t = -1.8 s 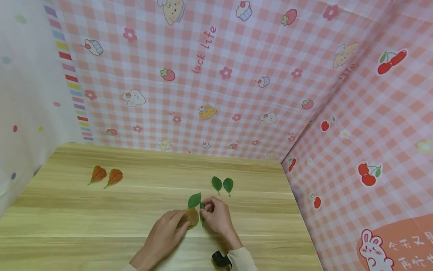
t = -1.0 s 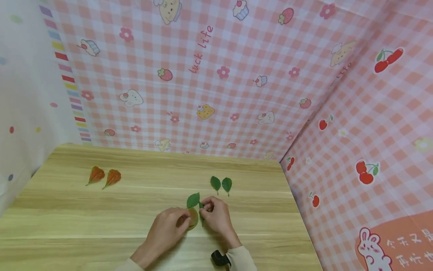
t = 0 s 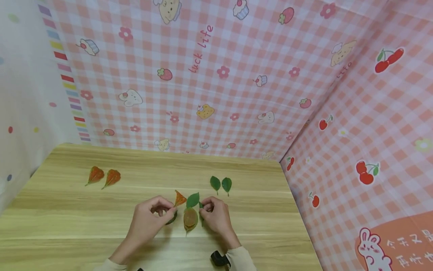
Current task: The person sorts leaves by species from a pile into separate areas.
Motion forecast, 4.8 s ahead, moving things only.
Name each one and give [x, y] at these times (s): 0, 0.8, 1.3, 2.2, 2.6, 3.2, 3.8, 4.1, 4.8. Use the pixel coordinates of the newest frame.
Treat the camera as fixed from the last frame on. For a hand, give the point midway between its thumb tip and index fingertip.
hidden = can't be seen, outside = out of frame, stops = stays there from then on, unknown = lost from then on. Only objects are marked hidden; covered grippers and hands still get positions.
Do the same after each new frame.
orange triangular leaf: [180, 199] [173, 194] [163, 193] [135, 188] [133, 187] [131, 182] [132, 179] stops
left hand: [177, 206] [169, 199] [160, 197] [134, 191] [132, 190] [130, 183] [131, 182] [129, 181] [127, 181]

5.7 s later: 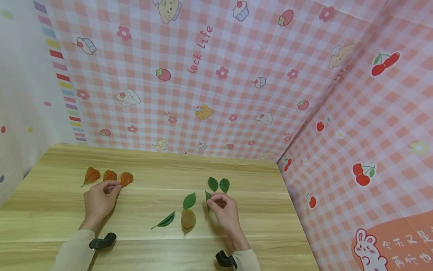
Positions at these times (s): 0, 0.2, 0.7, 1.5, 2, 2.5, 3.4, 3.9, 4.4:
narrow dark green leaf: [208, 197] [209, 198] [213, 197] [222, 195] [226, 193] [233, 191] [238, 189] [233, 188] [234, 186]
right hand: [208, 198] [208, 198] [211, 195] [219, 194] [224, 194] [230, 193] [235, 191] [232, 189] [233, 187]

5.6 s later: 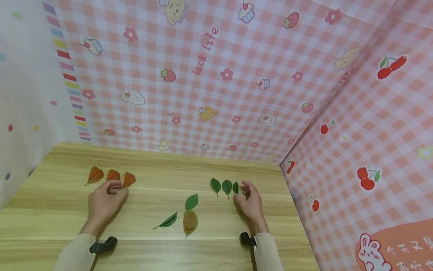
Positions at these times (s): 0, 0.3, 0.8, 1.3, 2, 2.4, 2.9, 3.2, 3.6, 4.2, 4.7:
rounded orange-brown leaf: [190, 219] [190, 219] [190, 219] [190, 219] [190, 219] [190, 219] [189, 219] [183, 211] [177, 204] [167, 196] [159, 190]
orange-red leaf with stem: [190, 230] [190, 230] [190, 230] [190, 230] [193, 228] [192, 227] [192, 226] [186, 216] [176, 209] [169, 212] [169, 212]
left hand: [129, 184] [128, 185] [154, 200] [185, 223] [191, 232] [191, 230] [189, 227] [185, 217] [176, 203] [163, 193] [156, 190]
right hand: [236, 186] [238, 187] [229, 189] [210, 194] [198, 192] [195, 192] [195, 194] stops

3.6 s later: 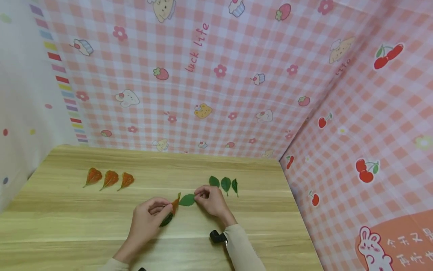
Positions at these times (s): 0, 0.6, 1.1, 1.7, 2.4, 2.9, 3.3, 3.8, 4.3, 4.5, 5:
rounded orange-brown leaf: [176, 203] [166, 195] [157, 190] [149, 186] [144, 185] [142, 184] [141, 183] stops
broad green oval leaf: [187, 199] [187, 200] [187, 200] [187, 200] [187, 200] [187, 200] [187, 200] [187, 200] [189, 200] [193, 200] [200, 195]
left hand: [174, 202] [161, 193] [154, 190] [147, 187] [143, 188] [142, 188] [141, 186] stops
right hand: [194, 194] [195, 194] [195, 194] [194, 194] [194, 194] [194, 194] [194, 195] [194, 194] [196, 195] [199, 195] [208, 192]

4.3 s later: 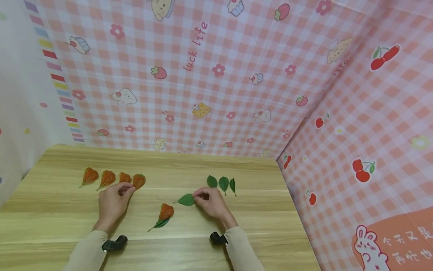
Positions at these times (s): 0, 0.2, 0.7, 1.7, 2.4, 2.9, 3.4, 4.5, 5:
broad green oval leaf: [187, 199] [191, 199] [198, 195] [219, 193] [241, 193] [249, 188] [249, 187] [250, 186] [243, 186]
right hand: [194, 195] [197, 195] [206, 192] [226, 187] [243, 185] [250, 184] [248, 185] [248, 184] [242, 184]

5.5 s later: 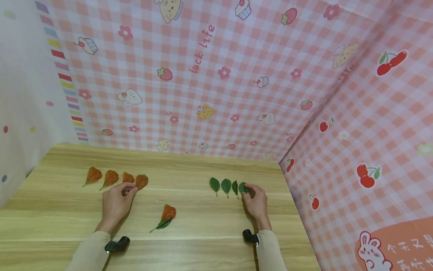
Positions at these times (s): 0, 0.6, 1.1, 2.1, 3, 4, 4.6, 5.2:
left hand: [139, 184] [139, 184] [140, 184] [147, 192] [169, 203] stops
right hand: [242, 187] [242, 186] [241, 185] [245, 187] [190, 214] [167, 221] stops

